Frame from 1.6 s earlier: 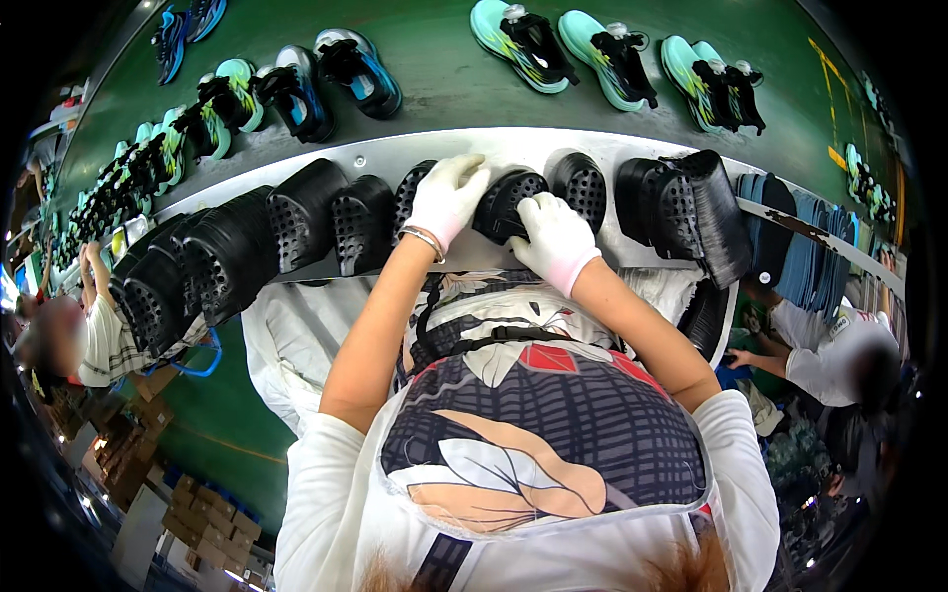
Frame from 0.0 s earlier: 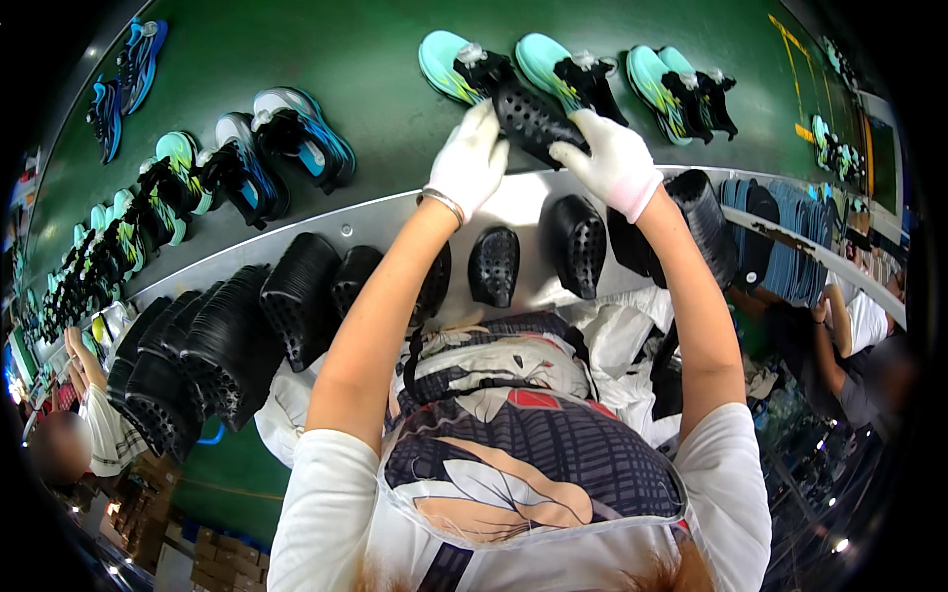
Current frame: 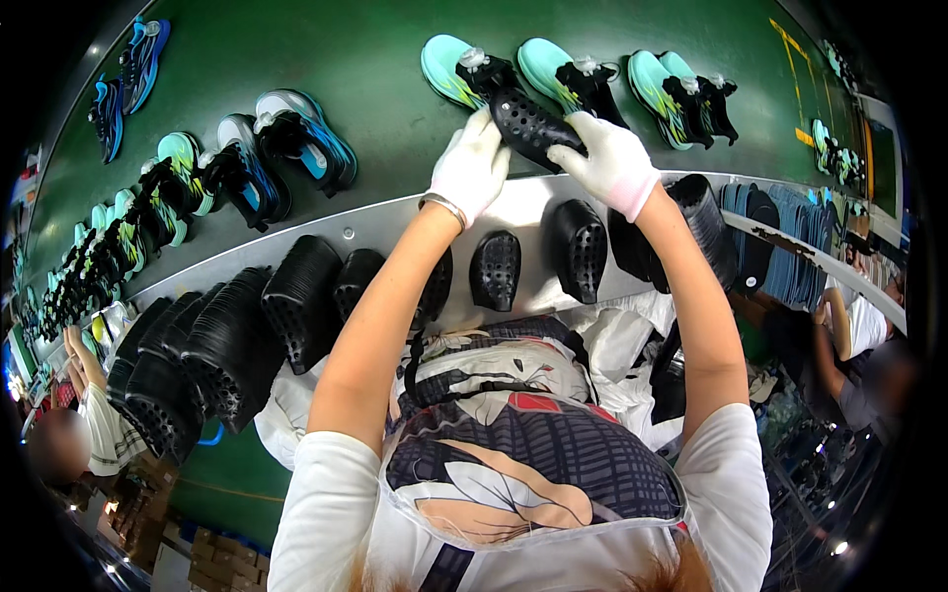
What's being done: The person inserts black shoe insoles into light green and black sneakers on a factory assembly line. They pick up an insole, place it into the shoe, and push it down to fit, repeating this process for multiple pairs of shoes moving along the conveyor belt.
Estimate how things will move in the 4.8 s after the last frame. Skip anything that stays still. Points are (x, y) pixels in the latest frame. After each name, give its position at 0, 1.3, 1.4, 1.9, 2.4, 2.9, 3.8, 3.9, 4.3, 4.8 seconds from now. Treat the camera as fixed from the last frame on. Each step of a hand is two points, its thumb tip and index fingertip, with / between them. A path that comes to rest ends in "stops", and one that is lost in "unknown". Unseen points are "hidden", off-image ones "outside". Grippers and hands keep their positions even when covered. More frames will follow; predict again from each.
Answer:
mint green and black sneaker: (467, 74) (469, 80) (476, 79) (468, 75) (449, 83) (441, 93) (416, 82) (413, 83) (370, 98) (335, 111)
mint green and black sneaker: (570, 80) (570, 80) (570, 80) (570, 80) (570, 80) (570, 80) (570, 80) (570, 80) (570, 80) (497, 80)
black perforated shoe insert: (533, 127) (495, 89) (488, 89) (482, 92) hidden hidden hidden hidden hidden hidden
left hand: (505, 150)/(505, 118) (476, 143)/(484, 129) (483, 142)/(482, 133) (497, 143)/(491, 134) (476, 151)/(479, 143) (449, 113)/(416, 106) (408, 114)/(388, 112) (399, 123)/(378, 114) (373, 117)/(357, 131) (367, 163)/(354, 144)
right hand: (552, 150)/(573, 132) (519, 94)/(535, 88) (497, 105)/(515, 108) (479, 105)/(508, 104) (463, 101)/(484, 104) (454, 108)/(477, 95) (440, 119)/(455, 98) (438, 132)/(453, 106) (443, 177)/(451, 161) (508, 137)/(505, 124)

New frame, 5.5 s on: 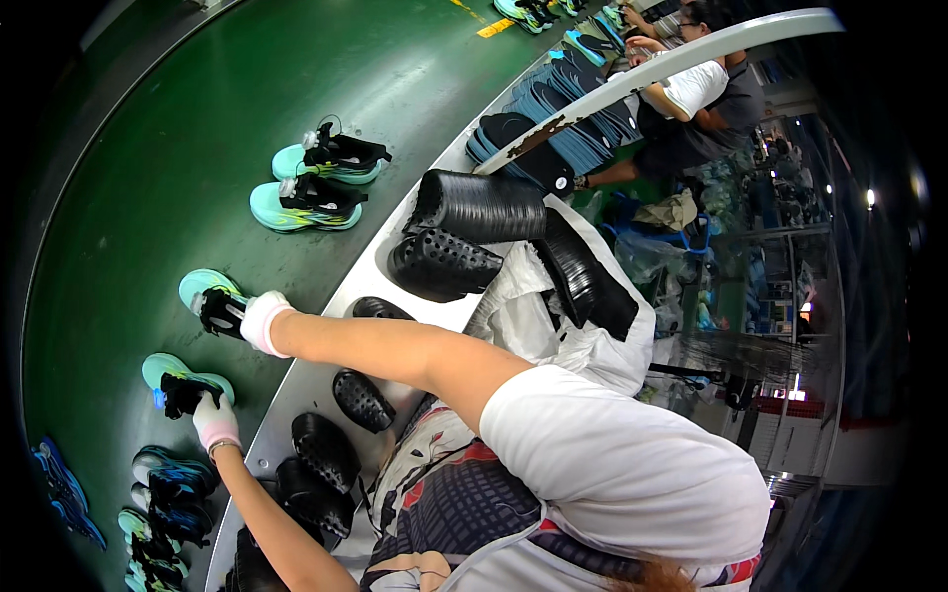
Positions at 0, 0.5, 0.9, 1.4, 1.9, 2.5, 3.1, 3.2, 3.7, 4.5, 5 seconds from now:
mint green and black sneaker: (187, 386) (183, 382) (184, 397) (178, 422) stops
mint green and black sneaker: (218, 303) (223, 326) (223, 326) (223, 326) (223, 326) (223, 326) (196, 338) (196, 337) (198, 331) (199, 332) (207, 341)
mint green and black sneaker: (307, 204) (307, 204) (307, 204) (307, 204) (307, 204) (307, 204) (307, 204) (307, 204) (307, 204) (307, 204) (262, 266)
mint green and black sneaker: (330, 158) (330, 158) (330, 158) (330, 158) (330, 158) (330, 158) (330, 158) (330, 158) (330, 158) (330, 158) (278, 217)
black perforated shoe insert: (379, 311) (379, 311) (390, 330) (390, 349) (309, 397) (278, 351) (226, 319) hidden hidden hidden hidden
left hand: (221, 395)/(210, 393) (221, 390)/(203, 391) (228, 398)/(204, 389) (344, 355)/(337, 339) (266, 382)/(277, 372) (251, 374)/(242, 365) (256, 355)/(243, 348) stops
right hand: (259, 341)/(258, 327) (386, 300)/(383, 285) (427, 365)/(412, 341) (439, 384)/(423, 355) (346, 416)/(346, 384) (301, 373)/(315, 358) (225, 338)/(241, 318) (224, 340)/(231, 326) (231, 342)/(230, 335) (224, 342)/(222, 336) (286, 236)/(311, 202)

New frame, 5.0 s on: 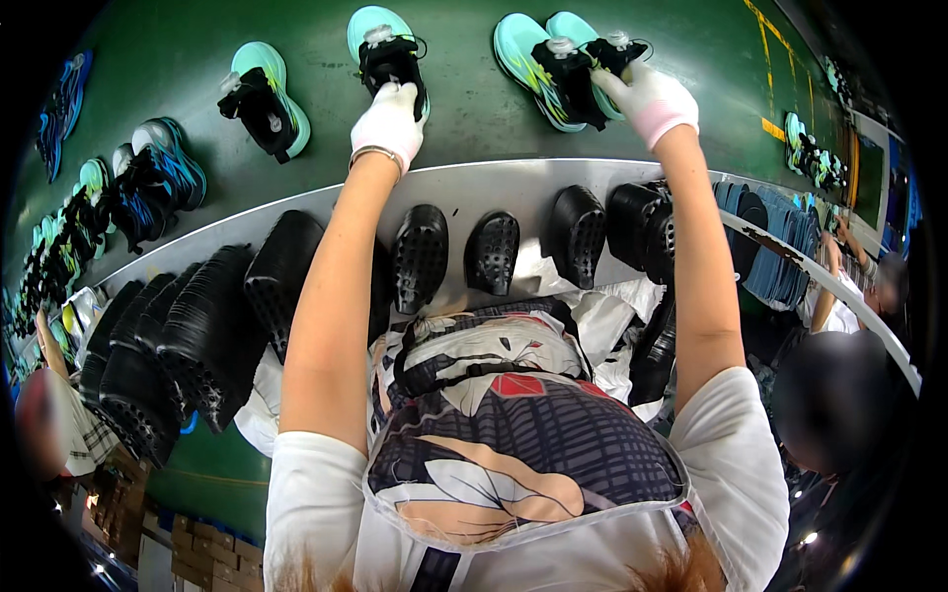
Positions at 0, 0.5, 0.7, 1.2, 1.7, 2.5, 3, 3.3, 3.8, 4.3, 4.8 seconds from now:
mint green and black sneaker: (387, 62) (370, 59) (350, 71) (350, 60) (319, 74) stops
mint green and black sneaker: (544, 71) (453, 39) (432, 43) (432, 43) (432, 43) (432, 43) (432, 43) (420, 32) (412, 32) (406, 36) (397, 40)
mint green and black sneaker: (594, 59) (518, 31) (472, 38) stops
black perforated shoe insert: (492, 252) (492, 252) (492, 252) (478, 222) (500, 216) (470, 200) (477, 106) (455, 68) hidden hidden hidden
left hand: (421, 114)/(410, 101) (408, 113)/(388, 88) (372, 116)/(360, 90) (357, 106)/(349, 73) (469, 144)/(491, 157) (434, 115)/(435, 136) (448, 124)/(439, 93) (447, 99)/(439, 85) (449, 93)/(434, 90) (434, 97)/(429, 88) (428, 90)/(412, 70)
right hand: (591, 79)/(622, 83) (475, 77)/(498, 83) (466, 171)/(480, 144) (471, 268)/(471, 238) (500, 274)/(508, 225) (481, 225)/(490, 203) (491, 126)/(519, 129) (476, 81)/(500, 87) (424, 59)/(443, 58) (431, 55)/(428, 54) (578, 179)/(580, 174)

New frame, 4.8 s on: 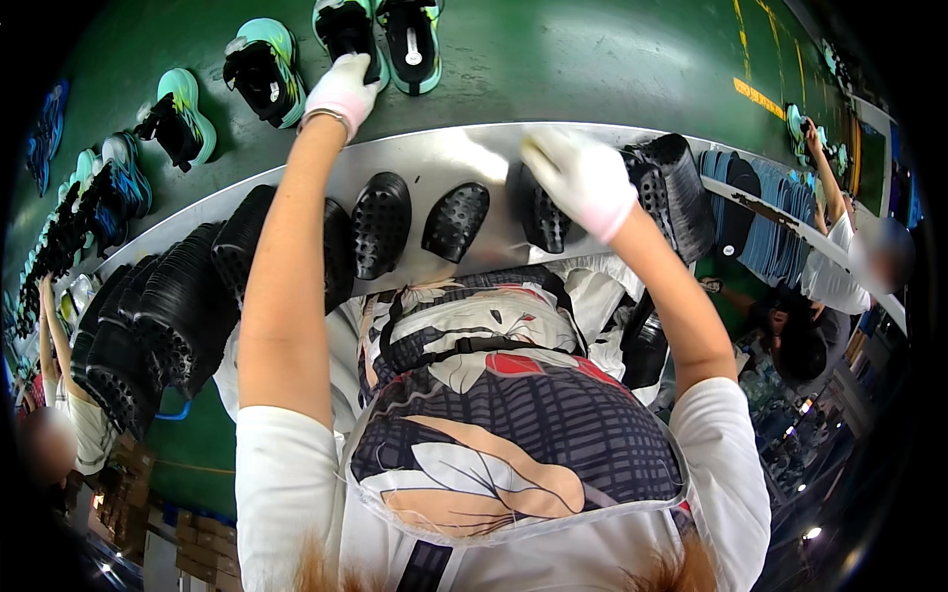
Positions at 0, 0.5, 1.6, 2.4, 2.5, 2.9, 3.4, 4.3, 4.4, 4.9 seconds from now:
mint green and black sneaker: (347, 33) (313, 60) stops
mint green and black sneaker: (410, 40) (410, 40) (410, 40) (403, 22) (405, 19) (396, 19) (390, 21) (343, 62) stops
black perforated shoe insert: (545, 212) (548, 195) (450, 116) (436, 63) (437, 54) hidden hidden hidden hidden hidden
short stack of black inserts: (456, 221) (456, 221) (456, 221) (456, 221) (456, 221) (456, 221) (456, 221) (456, 221) (491, 222) (488, 236)
left hand: (379, 79)/(364, 61) (435, 116)/(419, 77) (470, 111)/(464, 104) (416, 93)/(416, 87) (428, 91)/(426, 81) (433, 74)/(425, 70) (424, 89)/(419, 82) (432, 158)/(426, 113) (473, 248)/(486, 215) (487, 265)/(472, 235)
right hand: (531, 155)/(535, 149) (554, 253)/(559, 230) (471, 172)/(501, 154) (452, 57)/(474, 76) (447, 43)/(473, 60) (422, 45)/(425, 44) (398, 42)/(413, 43) (478, 151)/(492, 142) (511, 164)/(520, 158) (478, 213)/(478, 199)

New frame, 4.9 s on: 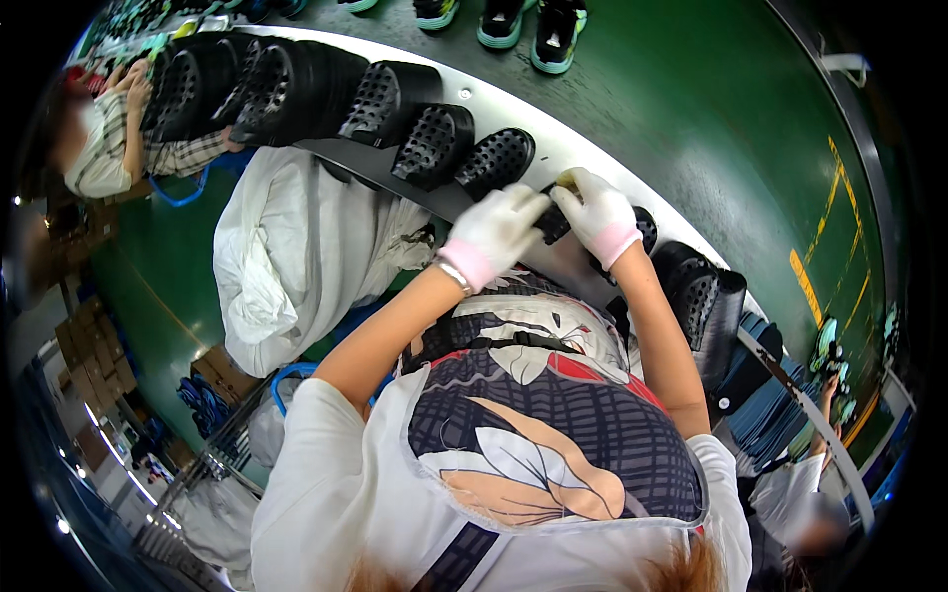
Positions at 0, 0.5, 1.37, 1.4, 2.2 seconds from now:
stack of black perforated inserts: (495, 161) (506, 161) (454, 140) (454, 142) (482, 111)
left hand: (537, 233)/(544, 201) (433, 168)/(410, 137) (420, 193)/(420, 155) (414, 190)/(422, 157) (413, 297)/(403, 293)
right hand: (559, 191)/(564, 186) (512, 154)/(551, 129) (464, 106)/(462, 105) (463, 108)/(466, 105) (491, 70)/(500, 58)

